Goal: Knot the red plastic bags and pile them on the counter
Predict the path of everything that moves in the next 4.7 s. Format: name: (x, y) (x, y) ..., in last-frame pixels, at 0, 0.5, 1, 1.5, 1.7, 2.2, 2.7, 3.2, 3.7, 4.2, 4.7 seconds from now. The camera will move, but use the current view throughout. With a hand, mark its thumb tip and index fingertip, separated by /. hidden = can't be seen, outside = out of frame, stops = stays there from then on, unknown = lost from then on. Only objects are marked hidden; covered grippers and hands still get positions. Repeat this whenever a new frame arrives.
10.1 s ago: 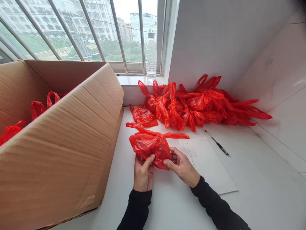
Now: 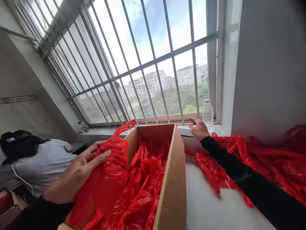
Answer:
knotted red plastic bag: (106, 176) (168, 201) outside outside outside (266, 199) (262, 194) (251, 183) (247, 184) (247, 182) (253, 192)
left hand: (117, 148)/(116, 139) (170, 164)/(163, 135) outside/(251, 212) (269, 228)/(247, 205) outside/(258, 207) (271, 187)/(265, 183) (262, 183)/(253, 173) (261, 188)/(241, 167) (255, 183)/(235, 165) (261, 189)/(246, 174) (254, 200)/(252, 194)
right hand: (188, 123)/(187, 120) (197, 166)/(181, 155) outside/(278, 209) outside/(269, 222) (301, 216)/(263, 198) (288, 192)/(265, 175) (285, 189)/(270, 179) (277, 193)/(266, 178) (275, 201)/(257, 179) (273, 195)/(270, 187) (272, 187)/(258, 184)

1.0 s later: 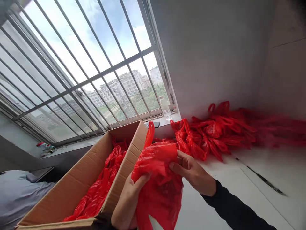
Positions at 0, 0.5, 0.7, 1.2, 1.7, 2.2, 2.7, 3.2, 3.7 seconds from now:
knotted red plastic bag: (159, 179) (174, 180) (177, 172) (177, 154) (177, 152) (175, 149) (172, 150) (173, 149) (176, 154)
left hand: (155, 171)/(155, 160) (168, 166)/(168, 161) (176, 166)/(174, 160) (177, 147)/(179, 146) (175, 146)/(176, 143) (176, 149)/(173, 141) (173, 148)/(170, 141) (177, 150)/(175, 145) (176, 157)/(176, 155)
right hand: (172, 163)/(164, 153) (177, 166)/(171, 163) (181, 155)/(174, 153) (184, 146)/(180, 141) (184, 146)/(183, 143) (183, 149)/(184, 143) (181, 154)/(178, 145) (183, 151)/(183, 147) (182, 147)/(180, 148)

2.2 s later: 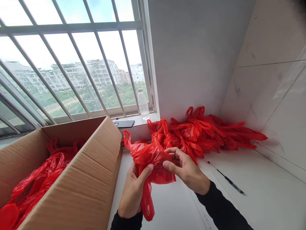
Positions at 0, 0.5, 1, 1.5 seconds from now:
knotted red plastic bag: (153, 162) (149, 164) (151, 163) (154, 170)
left hand: (155, 163)/(150, 151) (152, 162)/(146, 151) (157, 164)/(153, 156) (154, 176)/(153, 172)
right hand: (165, 162)/(164, 153) (162, 170)/(158, 157) (164, 165)/(164, 159) (164, 159)/(159, 161)

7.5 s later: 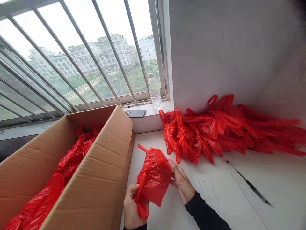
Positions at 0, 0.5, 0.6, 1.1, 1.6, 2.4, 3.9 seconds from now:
knotted red plastic bag: (155, 175) (159, 183) (161, 184) (163, 187) (165, 189) (163, 180) (168, 188)
right hand: (172, 163)/(168, 161) (169, 173)/(168, 167) (170, 172)/(170, 169) (168, 185)/(165, 169) (170, 178)/(167, 166) (171, 179)/(170, 174) (174, 170)/(171, 164)

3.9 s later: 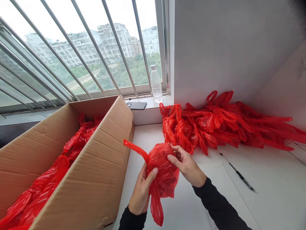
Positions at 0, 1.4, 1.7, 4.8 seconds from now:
knotted red plastic bag: (163, 169) (172, 163) (171, 166) hidden
left hand: (157, 167)/(157, 155) (165, 176)/(166, 166) (166, 177)/(166, 167) unknown
right hand: (169, 155)/(167, 151) (177, 148)/(171, 146) (176, 149)/(171, 146) (158, 161)/(156, 162)

